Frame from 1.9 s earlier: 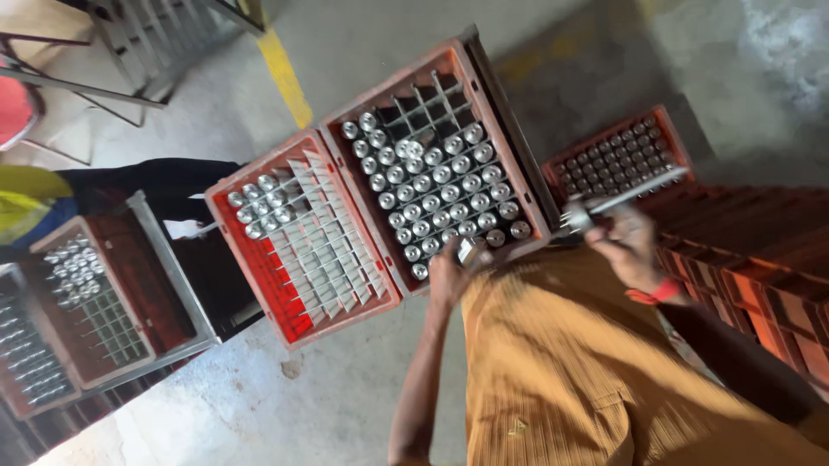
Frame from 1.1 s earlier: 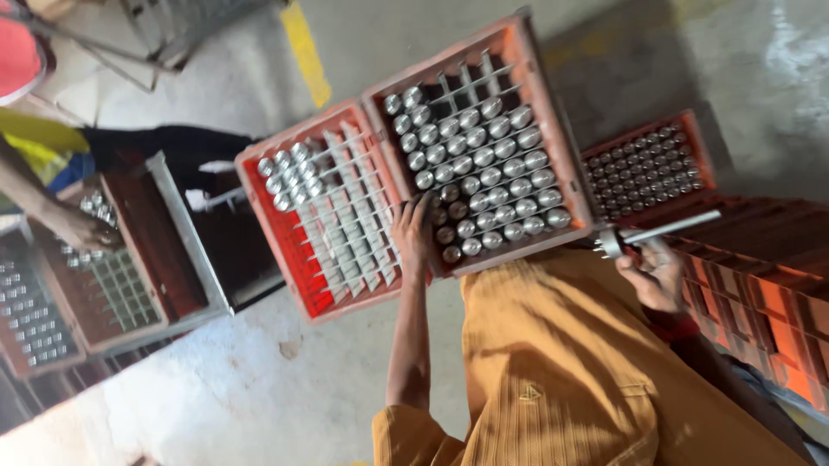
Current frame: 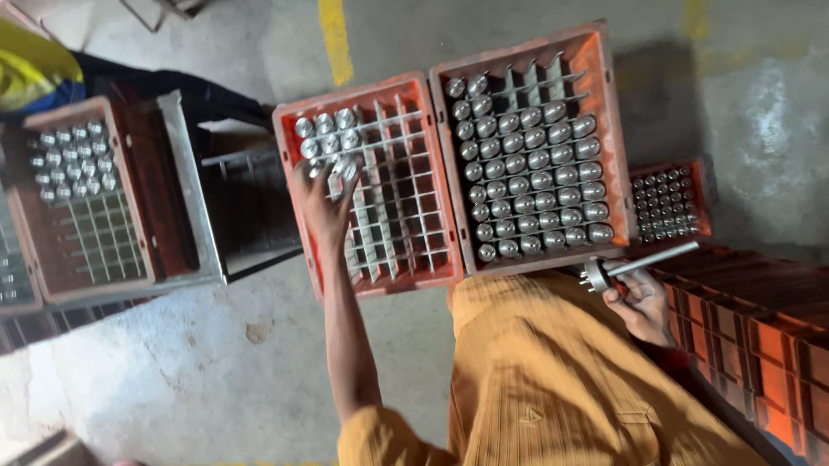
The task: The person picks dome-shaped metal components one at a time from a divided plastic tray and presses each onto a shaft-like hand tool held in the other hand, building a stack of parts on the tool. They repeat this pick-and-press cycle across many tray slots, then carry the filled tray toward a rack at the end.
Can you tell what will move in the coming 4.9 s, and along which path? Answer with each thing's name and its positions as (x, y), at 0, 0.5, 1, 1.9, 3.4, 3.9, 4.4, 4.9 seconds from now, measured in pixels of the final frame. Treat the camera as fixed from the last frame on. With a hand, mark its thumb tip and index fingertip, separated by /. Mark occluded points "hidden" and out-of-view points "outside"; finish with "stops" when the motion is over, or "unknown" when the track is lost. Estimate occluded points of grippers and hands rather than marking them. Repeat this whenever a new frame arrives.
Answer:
metal pin gauge tool with shaft: (631, 265) (605, 250) (618, 264) (724, 250) (635, 260) (628, 270) (650, 294) (717, 289)
domed steel component: (345, 168) (517, 267) (570, 286) (570, 110) (581, 105) stops
domed steel component: (337, 164) (337, 164) (337, 164) (337, 164) (425, 244) (567, 294) (587, 310) (597, 269)
left hand: (354, 178)/(330, 165) (542, 275)/(524, 255) (587, 295)/(570, 274) (543, 125)/(577, 85) (430, 231)/(431, 223) (577, 309)/(570, 287) (604, 329)/(605, 307) (611, 284)/(600, 249)
right hand: (607, 290)/(608, 266) (586, 281)/(583, 256) (596, 295)/(597, 267) (690, 257)/(699, 244) (605, 277)/(609, 259) (603, 305)/(602, 276) (663, 343)/(612, 285) (655, 311)/(658, 258)

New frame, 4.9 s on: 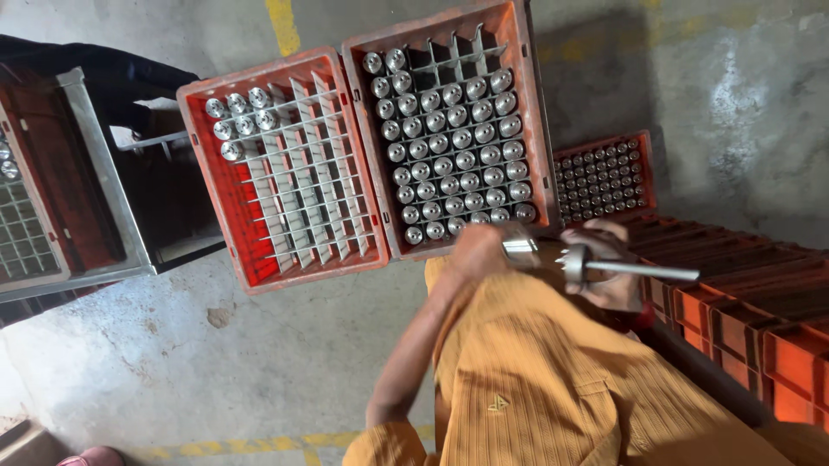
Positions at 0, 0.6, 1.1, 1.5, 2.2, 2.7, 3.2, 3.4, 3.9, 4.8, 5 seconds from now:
metal pin gauge tool with shaft: (619, 268) (604, 275) (594, 251) (576, 262) (538, 256) (575, 289) (583, 276) (600, 275) (686, 250) (657, 289) (661, 297)
domed steel component: (518, 249) (422, 80) (438, 74) (438, 74) (438, 74) (438, 74) (438, 74) (438, 74) (438, 74) (431, 52) (431, 52)
domed steel component: (232, 150) (232, 150) (232, 150) (225, 158) (470, 278) (520, 294) (527, 280) (538, 282) (486, 166) hidden hidden
left hand: (532, 263)/(524, 228) (411, 110)/(419, 68) (265, 158)/(226, 144) (242, 169)/(213, 158) (492, 284)/(480, 261) (537, 310)/(538, 286) (546, 295)/(548, 270) (558, 301)/(554, 273) (495, 183)/(473, 162) (448, 81)/(461, 50) (450, 77)/(453, 47)
right hand: (563, 290)/(570, 238) (550, 287)/(566, 246) (550, 265)/(559, 236) (536, 276)/(546, 247) (496, 299)/(488, 251) (552, 345)/(528, 256) (552, 318)/(538, 261) (611, 297)/(569, 239) (724, 232)/(678, 237) (680, 266)/(646, 269) (688, 272)/(654, 275)

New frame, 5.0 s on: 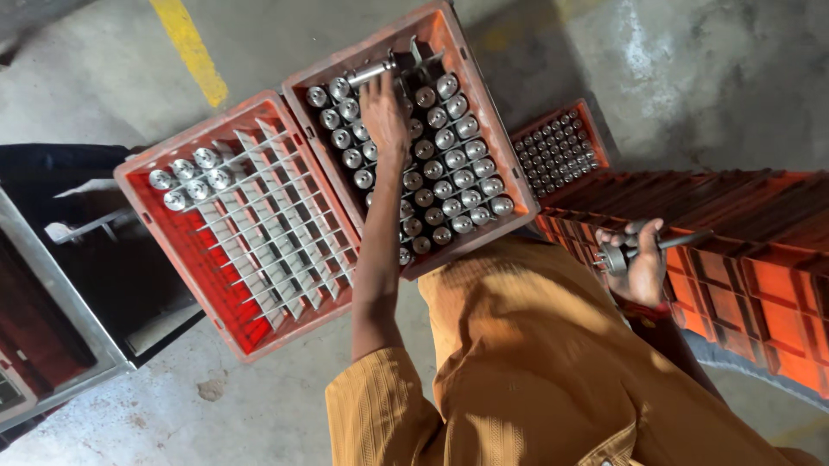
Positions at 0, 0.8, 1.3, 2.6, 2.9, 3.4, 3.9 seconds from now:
metal pin gauge tool with shaft: (645, 250) (625, 222) (585, 223) (543, 231) (561, 191) (666, 187) (597, 199)
domed steel component: (219, 179) (219, 179) hidden (498, 250) (515, 236) (400, 106) (395, 85)
left hand: (394, 91)/(390, 61) (327, 180)/(303, 164) (237, 154)/(200, 151) (513, 262)/(503, 234) (524, 250)/(511, 224) (421, 107)/(381, 80) (371, 175)/(360, 153)
right hand: (662, 220)/(633, 231) (635, 193)/(613, 206) (589, 195)/(572, 208) (540, 242)/(501, 204) (527, 245)/(514, 201) (632, 190)/(630, 172) (577, 212)/(566, 198)

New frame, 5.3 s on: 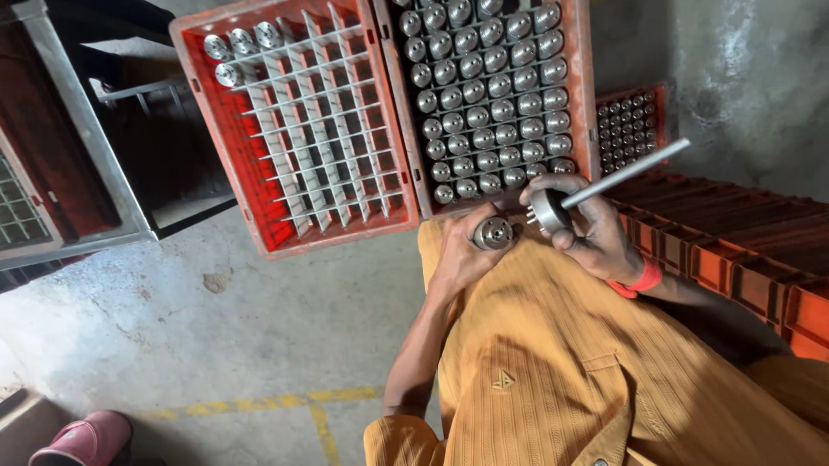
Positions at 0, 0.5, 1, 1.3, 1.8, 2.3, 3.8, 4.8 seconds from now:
metal pin gauge tool with shaft: (596, 189) (581, 218) (656, 221) (706, 222) (729, 218) (660, 223) (594, 199) (668, 190)
domed steel component: (494, 233) (518, 235) (566, 233) (610, 236) outside outside stops
domed steel component: (267, 35) (267, 35) (267, 35) (267, 35) (267, 35) (267, 35) (519, 225) (587, 218)
left hand: (515, 238)/(501, 228) (536, 247)/(527, 222) (571, 259)/(581, 221) (617, 260)/(607, 223) outside (426, 127)/(418, 119) (538, 232)/(527, 207) (601, 236)/(596, 202)
right hand: (555, 242)/(538, 184) (538, 265)/(523, 211) (621, 263)/(608, 188) (712, 205)/(671, 212) (765, 194)/(730, 194) (710, 194)/(682, 207) (549, 240)/(545, 194) (693, 191)/(635, 175)

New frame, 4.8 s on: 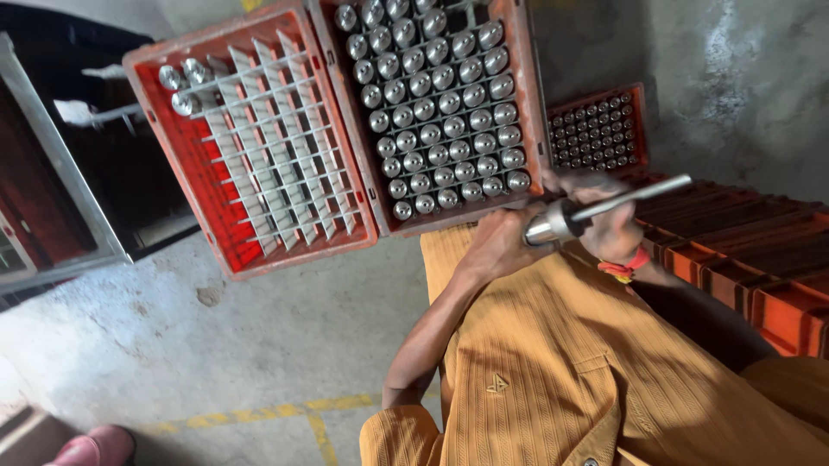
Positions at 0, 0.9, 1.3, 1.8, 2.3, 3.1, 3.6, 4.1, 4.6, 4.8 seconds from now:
metal pin gauge tool with shaft: (606, 205) (629, 207) (587, 211) (588, 245) (525, 220) (603, 247) (683, 208) (650, 220) (610, 222) (598, 240)
domed steel component: (540, 230) (458, 13) stops
domed steel component: (184, 102) (184, 102) (184, 102) (172, 114) (450, 239) (532, 247) (476, 126) (474, 6) outside outside
left hand: (554, 248)/(549, 214) (430, 45)/(426, 26) (217, 103)/(159, 85) (198, 115)/(156, 105) (463, 248)/(451, 229) (540, 254)/(547, 214) (495, 130)/(469, 109) (463, 42)/(470, 8) (236, 79)/(171, 59) (227, 48)/(173, 42)
right hand: (628, 205)/(576, 190) (665, 176)/(634, 190) (614, 190)/(571, 201) (544, 265)/(551, 221) (484, 270)/(481, 215) (563, 296)/(536, 217) (614, 241)/(624, 179) (590, 251)/(603, 197) (566, 256)/(575, 213) (556, 268)/(564, 233)

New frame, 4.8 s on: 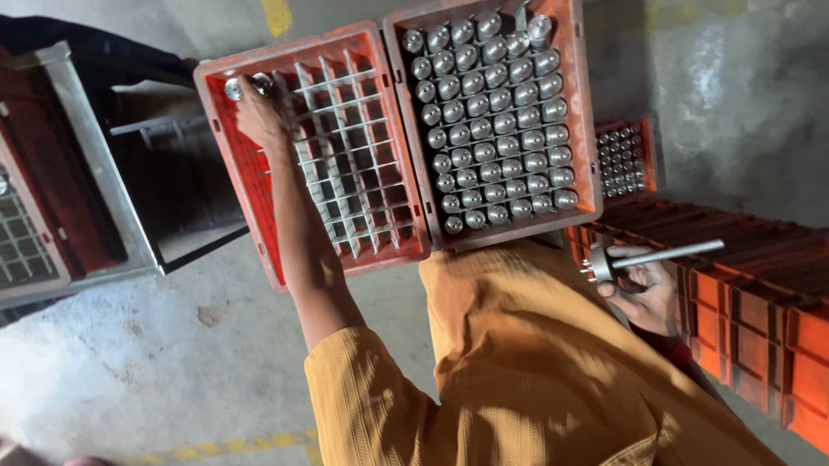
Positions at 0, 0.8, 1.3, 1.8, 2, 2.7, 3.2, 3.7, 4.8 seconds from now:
metal pin gauge tool with shaft: (645, 259) (601, 224) (635, 243) (753, 180) (737, 199) (659, 208) (621, 241) (592, 220) (620, 242)
domed steel component: (260, 84) (510, 249) (569, 260) (503, 49) (508, 20) (514, 19) (514, 19) hidden hidden
domed steel component: (234, 88) (234, 88) (234, 88) (234, 88) (234, 88) (234, 88) (236, 89) (374, 188) (567, 255)
left hand: (284, 66)/(233, 58) (531, 259)/(516, 243) (585, 273)/(574, 250) (528, 49)/(491, 18) (510, 33)/outside (310, 121)/(298, 116) (258, 62)/(225, 75) (378, 180)/(382, 178) (582, 265)/(571, 243)
right hand: (602, 287)/(611, 252) (566, 274)/(566, 229) (596, 286)/(598, 247) (691, 196)/(719, 170) (682, 219)/(704, 192) (626, 227)/(628, 211) (587, 261)/(589, 242) (555, 252)/(561, 226) (588, 280)/(584, 246)

